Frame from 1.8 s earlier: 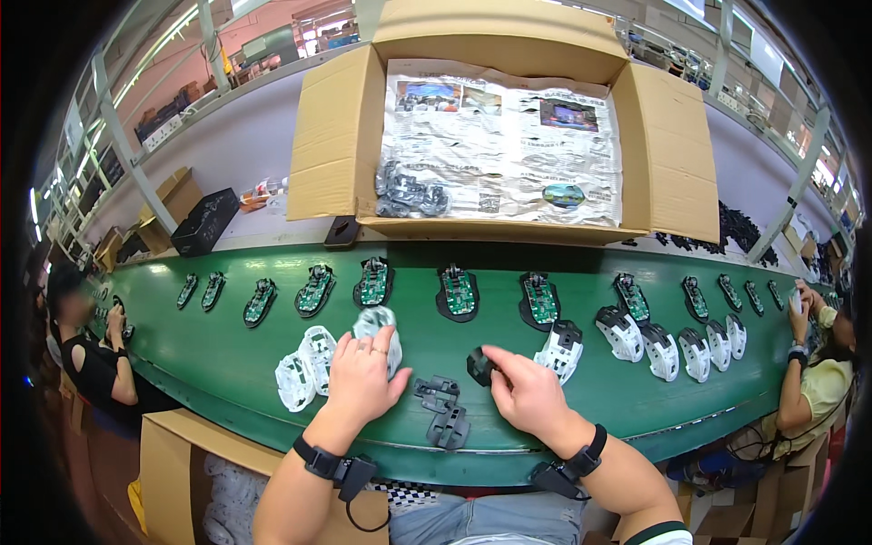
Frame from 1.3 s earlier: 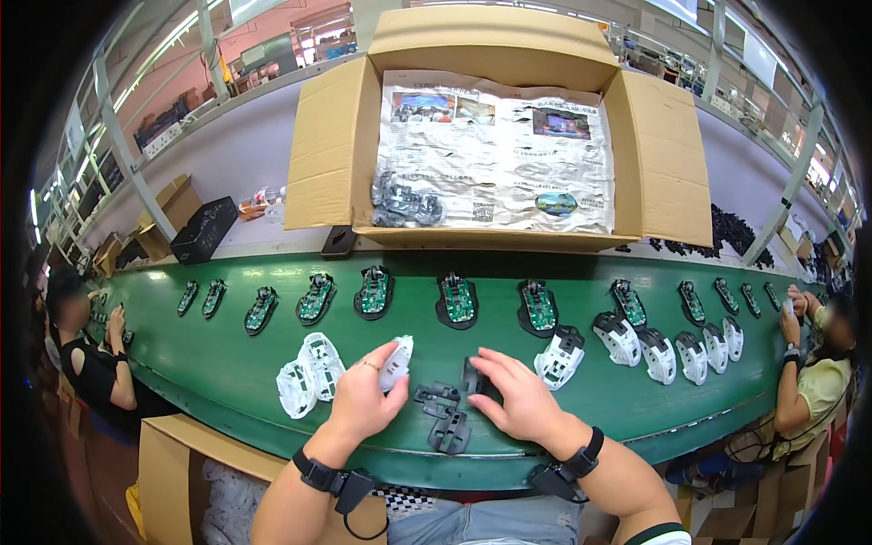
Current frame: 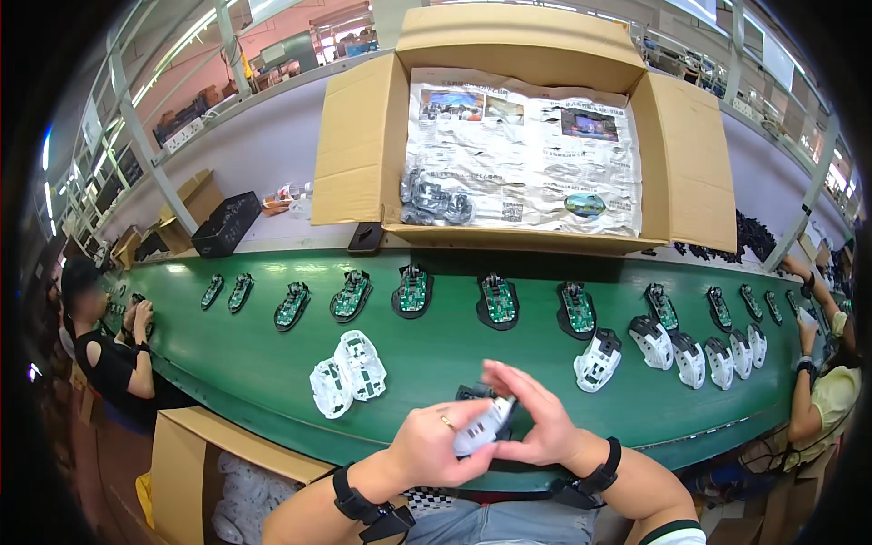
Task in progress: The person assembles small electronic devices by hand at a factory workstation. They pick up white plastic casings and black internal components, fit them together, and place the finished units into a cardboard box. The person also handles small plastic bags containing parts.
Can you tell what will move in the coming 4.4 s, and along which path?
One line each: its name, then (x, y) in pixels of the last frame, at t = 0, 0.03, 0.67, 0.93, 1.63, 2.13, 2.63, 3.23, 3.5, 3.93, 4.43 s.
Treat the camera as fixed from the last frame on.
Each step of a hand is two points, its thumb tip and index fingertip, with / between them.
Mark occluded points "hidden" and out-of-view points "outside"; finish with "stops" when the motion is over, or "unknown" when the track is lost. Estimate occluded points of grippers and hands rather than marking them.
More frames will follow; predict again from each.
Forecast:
white plastic mouse shell: (482, 428) (486, 432) (479, 423) (469, 434) (573, 362) (598, 365) stops
white plastic mouse shell: (361, 364) (361, 364) (361, 364) (361, 364) (373, 353) (436, 375) (459, 388) (447, 385) (449, 387) (456, 389) (457, 388)
black plastic mouse button piece: (505, 416) (510, 422) (504, 419) (495, 431) (574, 344) (594, 345) stops
black plastic mouse button piece: (473, 394) (473, 394) (473, 394) (473, 394) (473, 394) (510, 380) (519, 387) (523, 402) (525, 406) (524, 397) (515, 377)
left hand: (495, 449)/(488, 401) (497, 457)/(493, 407) (480, 434)/(476, 411) (485, 437)/(456, 430) (404, 383)/(391, 351) (429, 376)/(429, 352) (455, 416)/(455, 368) (457, 396)/(434, 365) (458, 397)/(438, 370) (456, 407)/(446, 368) (456, 407)/(448, 363)
right hand: (485, 446)/(492, 381) (485, 453)/(488, 384) (484, 442)/(481, 400) (486, 452)/(478, 425) (554, 354)/(562, 322) (500, 398)/(491, 382) (511, 405)/(499, 378) (526, 413)/(502, 386) (518, 414)/(494, 386) (520, 410)/(515, 368) (530, 394)/(518, 385)

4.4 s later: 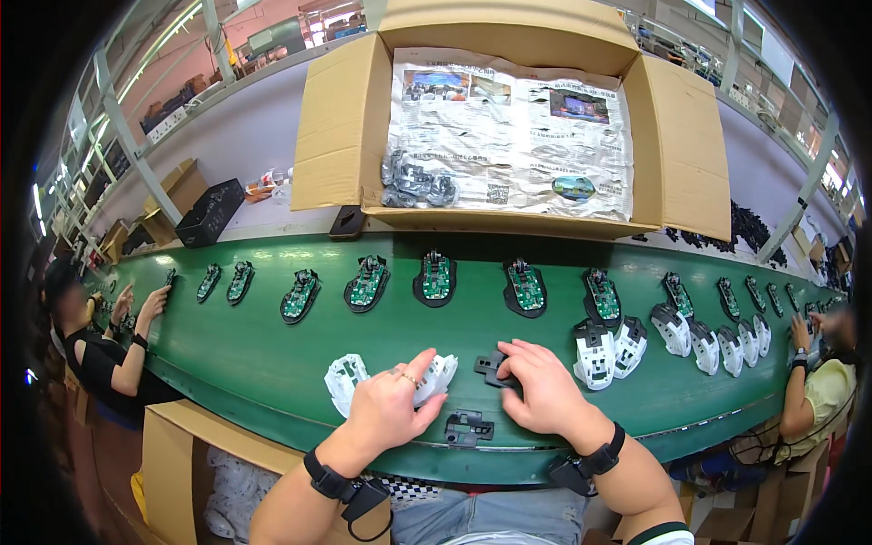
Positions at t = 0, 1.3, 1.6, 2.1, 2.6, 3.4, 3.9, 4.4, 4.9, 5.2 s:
white plastic mouse shell: (433, 380) (444, 398) (449, 409) (452, 437) (466, 408) (442, 436) (528, 365) (558, 376) stops
white plastic mouse shell: (346, 383) (346, 383) (346, 383) (346, 383) (346, 383) (346, 383) (326, 367) (345, 360) (382, 367) (369, 361)
black plastic mouse button piece: (495, 369) (469, 394) (470, 399) (481, 423) (494, 414) (458, 438) (524, 339) (556, 351) stops
black plastic mouse button piece: (469, 428) (469, 428) (469, 428) (469, 428) (469, 428) (469, 428) (469, 428) (438, 422) (436, 371) (441, 373)
left hand: (437, 399)/(429, 352) (472, 428)/(443, 363) (480, 440)/(455, 371) (473, 477)/(463, 393) (456, 431)/(457, 398) (443, 433)/(433, 425) (406, 383)/(393, 353) (373, 383)/(346, 337) (389, 395)/(388, 348) (380, 388)/(373, 341)
right hand: (517, 385)/(504, 376) (476, 424)/(474, 371) (465, 434)/(463, 369) (465, 462)/(455, 424) (461, 429)/(469, 382) (449, 454)/(445, 430) (533, 331)/(538, 319) (461, 451)/(444, 415) (464, 381)/(454, 349) (456, 397)/(450, 356)

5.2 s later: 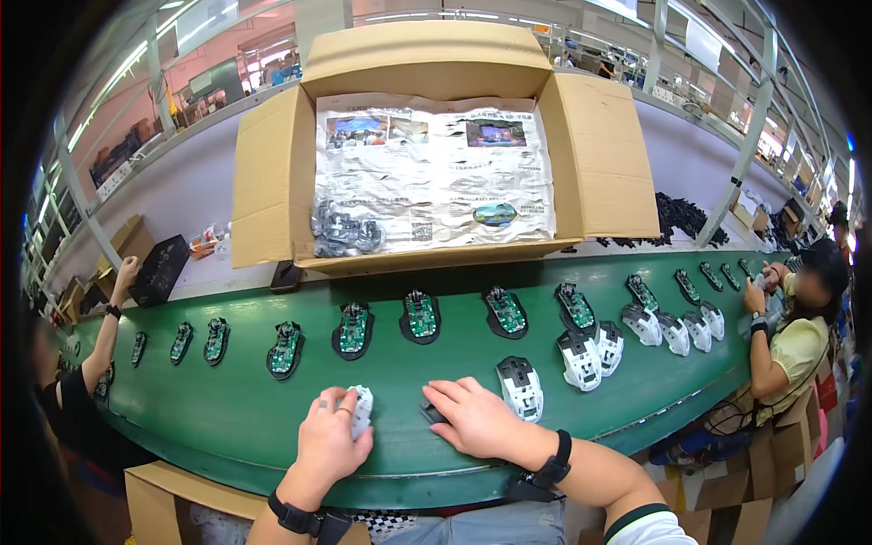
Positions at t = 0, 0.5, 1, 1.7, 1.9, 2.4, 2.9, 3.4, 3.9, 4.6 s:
white plastic mouse shell: (357, 410) (382, 428) (381, 426) (384, 438) (380, 435) (386, 440) (390, 430) (391, 448) (415, 446) (552, 390)
black plastic mouse button piece: (435, 409) (415, 416) (400, 419) (400, 432) (398, 431) (404, 433) (406, 427) (385, 437) (410, 422) (482, 396)
left hand: (368, 433)/(351, 390) (380, 442)/(369, 402) (370, 437)/(364, 398) (378, 443)/(369, 410) (374, 439)/(367, 405) (371, 441)/(361, 404) (361, 429)/(361, 408) (343, 419)/(345, 427) (390, 423)/(401, 419) (414, 446)/(413, 435)
right hand: (441, 429)/(428, 391) (412, 443)/(409, 394) (394, 445)/(397, 391) (389, 460)/(392, 411) (384, 462)/(388, 395) (377, 467)/(377, 421) (376, 451)/(381, 405) (385, 443)/(385, 434) (425, 408)/(422, 421) (464, 377)/(463, 369)

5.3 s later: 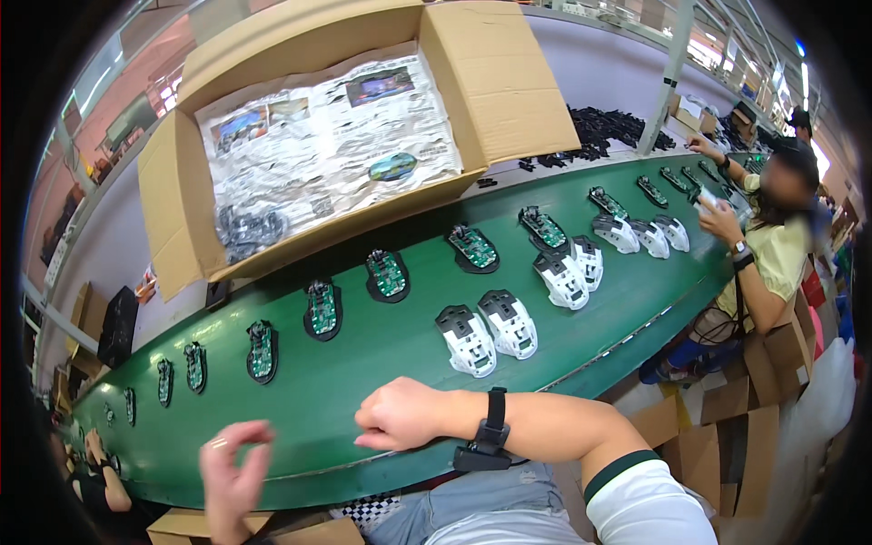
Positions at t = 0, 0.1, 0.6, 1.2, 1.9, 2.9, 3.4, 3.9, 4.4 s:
left hand: (259, 447)/(260, 431) (162, 463)/(169, 457) outside (177, 527)/(190, 535) (271, 387)/(268, 398) (268, 400)/(264, 399) (254, 406)/(253, 400) unknown
right hand: (364, 441)/(381, 428) (363, 444)/(381, 431) (399, 411)/(413, 405) (382, 429)/(399, 419) (305, 272)/(294, 257) unknown

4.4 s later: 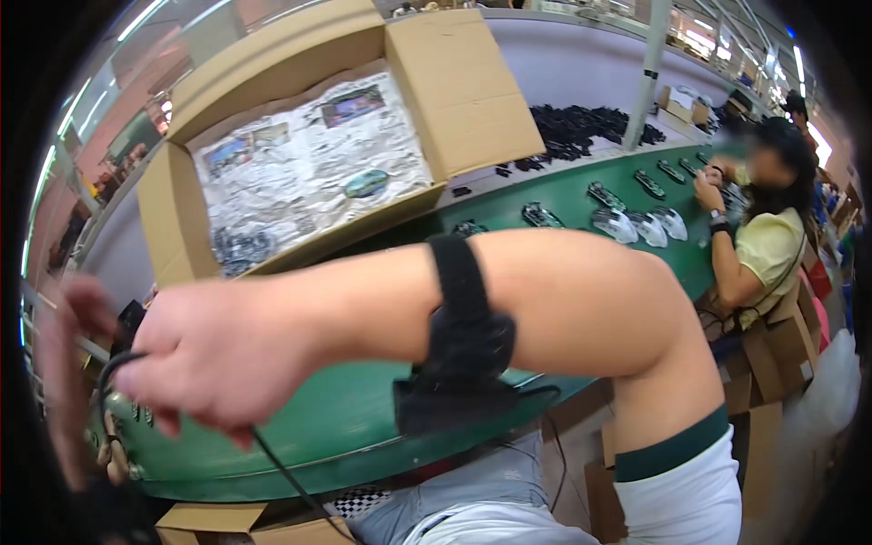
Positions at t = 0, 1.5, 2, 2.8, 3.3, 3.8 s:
bunch of plastic bags of black parts: (232, 249) (232, 249) (232, 249) (255, 249) (246, 251) (233, 422)
left hand: (123, 396)/(163, 329) outside/(444, 510) (251, 278)/(238, 269) (243, 270)/(253, 232) (228, 239)/(244, 226) (219, 411)/(222, 381)
right hand: (150, 395)/(206, 439) (382, 399)/(394, 398) (387, 492)/(380, 486) (378, 531)/(381, 516) (411, 534)/(407, 526) (407, 533)/(402, 522)

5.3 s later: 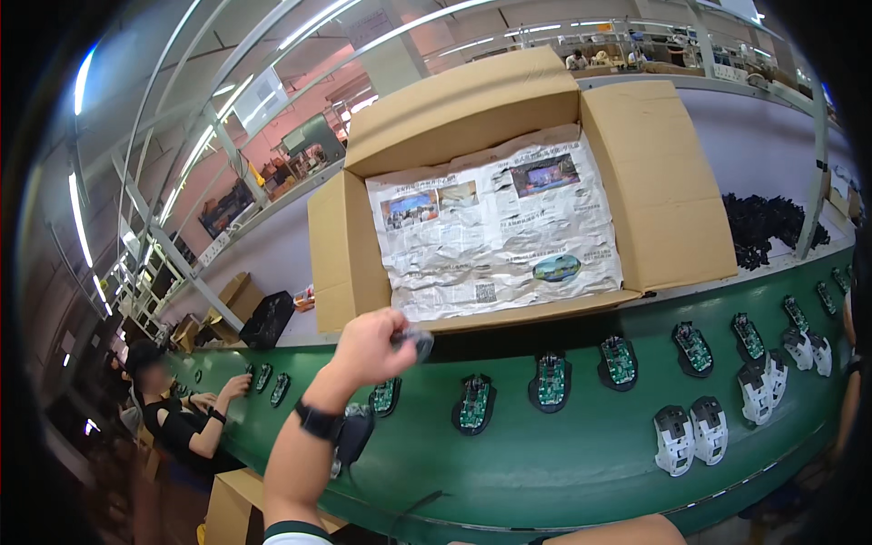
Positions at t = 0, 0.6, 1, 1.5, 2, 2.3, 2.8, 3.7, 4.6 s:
small plastic bag of black parts: (414, 343) (339, 401) (339, 407) (339, 415) stops
crumpled newspaper sheet: (493, 228) (493, 228) (493, 228) (490, 255) (203, 393) outside outside hidden hidden
open cardboard box of white shells: (245, 515) (245, 515) (245, 515) (245, 515) (245, 515) (245, 515) (245, 515) outside outside
left hand: (411, 346)/(399, 335) (355, 435)/(338, 411) (451, 285)/(452, 263) (480, 275)/(469, 252) (217, 455)/(218, 440) outside outside outside outside
right hand: outside outside outside outside outside outside outside (507, 485)/(507, 480) outside

